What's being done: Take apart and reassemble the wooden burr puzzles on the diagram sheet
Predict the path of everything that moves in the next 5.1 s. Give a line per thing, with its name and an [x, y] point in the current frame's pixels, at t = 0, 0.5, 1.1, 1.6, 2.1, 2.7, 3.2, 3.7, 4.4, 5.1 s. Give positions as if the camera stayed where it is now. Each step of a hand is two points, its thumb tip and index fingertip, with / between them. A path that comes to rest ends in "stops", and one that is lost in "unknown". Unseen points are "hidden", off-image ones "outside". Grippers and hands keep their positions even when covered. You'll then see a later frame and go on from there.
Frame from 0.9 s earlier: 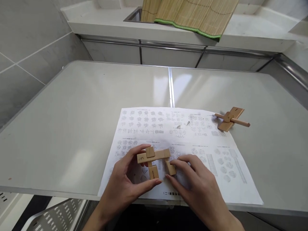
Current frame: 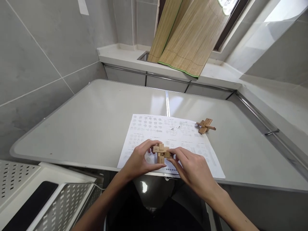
light wooden block burr puzzle: [161, 153] [159, 161] [160, 158] [194, 134] [204, 130] [220, 142] stops
left hand: [166, 166]/[163, 146] [167, 173]/[166, 151] [165, 173]/[167, 149] [161, 162]/[163, 142] [161, 154]/[163, 145] [146, 144]/[144, 143] [135, 139]/[134, 141] stops
right hand: [171, 157]/[167, 154] [167, 162]/[163, 159] [168, 157]/[171, 169] [198, 137]/[198, 147] [205, 133]/[207, 139] [186, 146]/[179, 155] stops

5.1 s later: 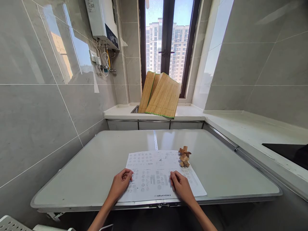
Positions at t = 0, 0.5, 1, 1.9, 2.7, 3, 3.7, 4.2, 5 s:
flat brown C-shaped puzzle piece: [184, 151] [184, 151] [184, 151] [160, 166] [156, 179] [155, 179] [154, 181] [151, 168] [132, 160]
flat brown notched puzzle piece: [189, 153] [189, 153] [189, 153] [154, 167] [151, 180] [150, 179] [149, 181] [159, 178] [154, 167]
flat brown slotted puzzle piece: hidden hidden hidden [157, 164] [154, 178] [155, 177] [154, 180] [156, 182] [159, 168]
left hand: [133, 171]/[133, 176] [134, 172]/[133, 176] [134, 171]/[133, 176] [153, 183]/[148, 162] [159, 190]/[157, 172] [159, 190]/[157, 174] [159, 192]/[156, 178] [153, 176]/[152, 160] [139, 163]/[132, 155]
right hand: [170, 172]/[171, 182] [170, 172]/[171, 183] [191, 153]/[192, 153] [164, 165]/[162, 165] [162, 178]/[161, 179] [161, 178]/[160, 179] [160, 180]/[159, 180] [163, 177]/[162, 178] [163, 168]/[166, 168]

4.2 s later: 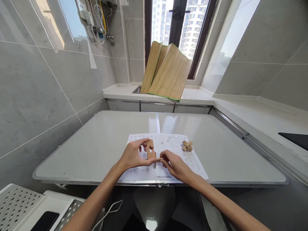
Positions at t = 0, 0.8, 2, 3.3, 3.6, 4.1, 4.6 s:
flat brown C-shaped puzzle piece: [151, 150] [131, 140] stops
flat brown notched puzzle piece: [159, 160] [154, 149] [158, 152] [155, 153] [147, 155] [137, 157] [122, 143]
flat brown slotted puzzle piece: [155, 162] [159, 150] [166, 152] [162, 153] [154, 156] [143, 158] [146, 147]
left hand: [153, 157]/[152, 141] [138, 144]/[131, 135] [154, 146]/[152, 154] [150, 147]/[151, 155] [144, 150]/[145, 158] [133, 152]/[135, 160] [120, 145]/[120, 149]
right hand: [163, 159]/[162, 159] [164, 151]/[167, 150] [166, 151]/[163, 148] [164, 155]/[159, 151] [156, 158]/[152, 155] [144, 160]/[143, 156] [146, 147]/[148, 146]

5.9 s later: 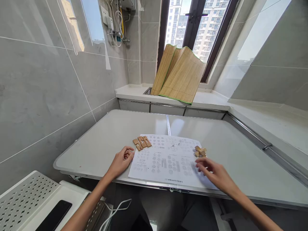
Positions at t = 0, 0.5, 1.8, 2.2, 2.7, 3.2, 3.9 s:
light wooden block burr puzzle: [200, 152] [200, 151] [174, 157] [172, 154] [169, 154] [165, 152] [166, 153]
left hand: [135, 152]/[135, 152] [155, 160]/[154, 162] [182, 164]/[174, 148] [180, 160]/[174, 148] [171, 148]/[173, 152] [164, 146]/[168, 151] [171, 155]/[168, 147]
right hand: [197, 164]/[195, 164] [205, 151]/[209, 151] [179, 162]/[180, 164] [179, 160]/[176, 158] [172, 157]/[171, 150] [168, 160]/[169, 146] [180, 160]/[179, 152]

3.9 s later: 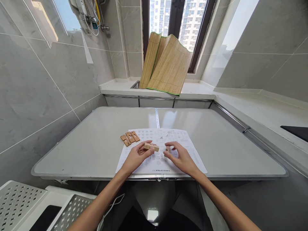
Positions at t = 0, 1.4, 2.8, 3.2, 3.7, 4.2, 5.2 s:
light wooden block burr puzzle: [151, 148] [171, 150] [120, 148] [121, 147] [119, 149] [120, 148] hidden
left hand: [155, 150]/[153, 142] [175, 159]/[176, 143] [129, 149]/[121, 146] [129, 150]/[119, 142] [122, 155]/[115, 144] [124, 155]/[116, 144] [134, 143]/[133, 135]
right hand: [164, 153]/[164, 146] [176, 150]/[173, 153] [176, 153]/[175, 158] [175, 154]/[174, 159] [174, 154]/[174, 159] [175, 153]/[174, 158] [175, 151]/[174, 158]

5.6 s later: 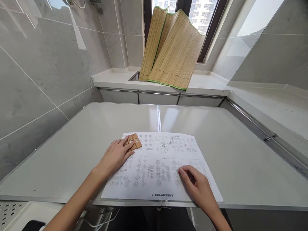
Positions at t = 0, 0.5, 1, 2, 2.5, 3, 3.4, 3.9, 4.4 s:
flat brown C-shaped puzzle piece: [132, 142] [154, 144] [149, 144] stops
flat brown notched puzzle piece: [127, 144] [151, 145] [148, 146] [156, 139] [155, 141] [154, 143] [154, 144] [158, 144] [158, 145]
flat brown slotted puzzle piece: [137, 141] [162, 144] [164, 141] [163, 134] [162, 137] [160, 139] [159, 141] [156, 144] [157, 144]
left hand: [134, 151]/[136, 143] [156, 154]/[157, 139] [150, 152]/[150, 136] [152, 139]/[150, 147] [151, 140]/[147, 148] [150, 141]/[145, 148] [151, 141]/[146, 149] [154, 141]/[148, 150] [153, 142]/[151, 150]
right hand: [181, 171]/[179, 177] [172, 158]/[170, 155] [160, 147]/[161, 132] [168, 137]/[160, 128] [164, 145]/[159, 130] [161, 149]/[157, 132] [160, 152]/[157, 134] [158, 156]/[154, 137] [159, 156]/[154, 137]

